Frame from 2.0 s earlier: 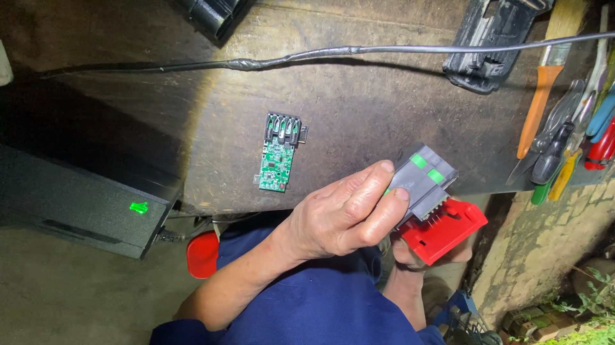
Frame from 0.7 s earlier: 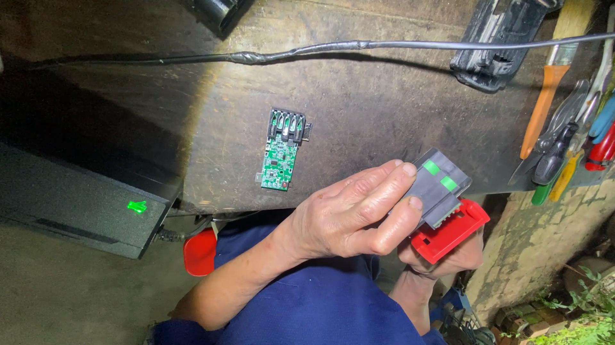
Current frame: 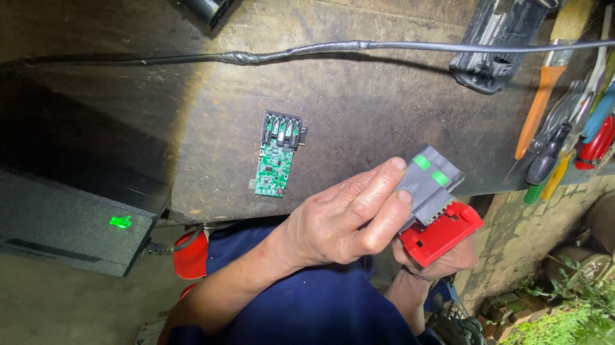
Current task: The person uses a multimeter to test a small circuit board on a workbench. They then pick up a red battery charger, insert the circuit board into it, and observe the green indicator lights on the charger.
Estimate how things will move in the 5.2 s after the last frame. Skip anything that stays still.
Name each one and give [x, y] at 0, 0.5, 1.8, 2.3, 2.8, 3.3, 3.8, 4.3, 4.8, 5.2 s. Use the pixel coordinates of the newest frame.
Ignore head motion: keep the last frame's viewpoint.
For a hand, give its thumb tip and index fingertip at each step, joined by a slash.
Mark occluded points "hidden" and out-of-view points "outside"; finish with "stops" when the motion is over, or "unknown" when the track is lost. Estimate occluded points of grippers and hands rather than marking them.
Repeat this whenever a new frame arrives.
dark battery pack with green cells: [429, 185] [429, 181] [414, 233] [409, 230] [405, 225] [403, 224] [403, 224] [401, 223] [400, 223] [403, 229]
left hand: [395, 209]/[410, 202] [407, 197]/[405, 197] [422, 267]/[416, 186] [403, 238]/[420, 184] [397, 228]/[425, 185] [398, 226]/[425, 183] [398, 225]/[427, 184] [396, 222]/[422, 184] [398, 223]/[421, 185] [401, 222]/[428, 188]
right hand: [394, 228]/[432, 207] [415, 210]/[426, 185] [460, 205]/[454, 212] [429, 233]/[469, 191] [423, 227]/[445, 226] [425, 262]/[461, 205] [423, 245]/[442, 224] [422, 222]/[442, 227] [425, 254]/[463, 189] [427, 243]/[466, 191]

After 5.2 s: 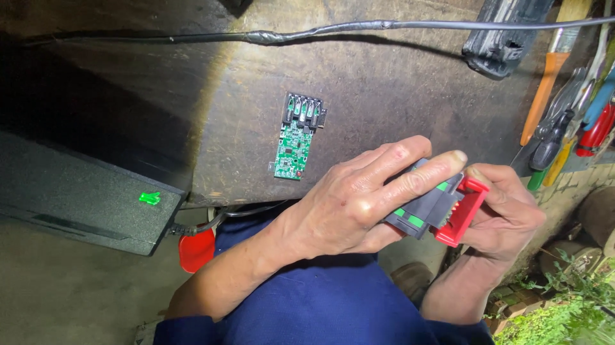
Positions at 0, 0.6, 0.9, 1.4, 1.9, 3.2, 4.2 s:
left hand: [423, 196]/[453, 158] [431, 205]/[459, 163] [436, 208]/[464, 163] [430, 208]/[457, 165] [413, 211]/[455, 165] [418, 199]/[452, 163] [409, 201]/[447, 159]
right hand: [439, 224]/[477, 172] [438, 225]/[480, 172] [443, 227]/[479, 170] [435, 207]/[465, 165] [433, 220]/[459, 172] [428, 213]/[455, 179] [466, 192]/[443, 184]

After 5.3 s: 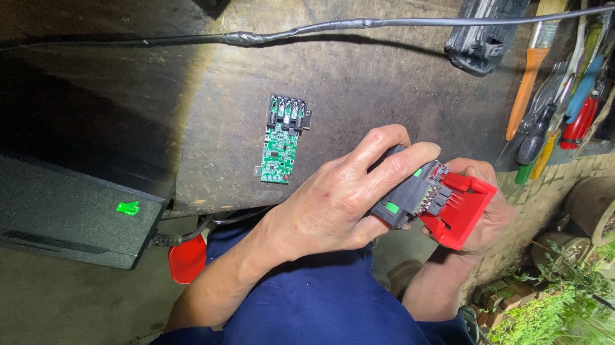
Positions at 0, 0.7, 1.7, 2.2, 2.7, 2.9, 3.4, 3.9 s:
dark battery pack with green cells: [410, 190] [410, 189] [420, 196] [414, 199] [418, 208] [422, 206] [439, 193] [444, 172]
red battery charger: [461, 210] [453, 206] [443, 200] [433, 177] [434, 183] [432, 180] [449, 197] [457, 186]
left hand: [396, 203]/[433, 152] [393, 199]/[433, 148] [394, 212]/[439, 148] [405, 227]/[430, 151] [411, 247]/[435, 160] [422, 243]/[444, 156] [437, 238]/[447, 143] [433, 218]/[440, 170]
right hand: [466, 182]/[441, 176] [425, 225]/[447, 190] [429, 226]/[464, 169] [415, 213]/[439, 146] [419, 212]/[442, 151] [421, 200]/[448, 153] [429, 220]/[482, 168] [431, 232]/[495, 157]

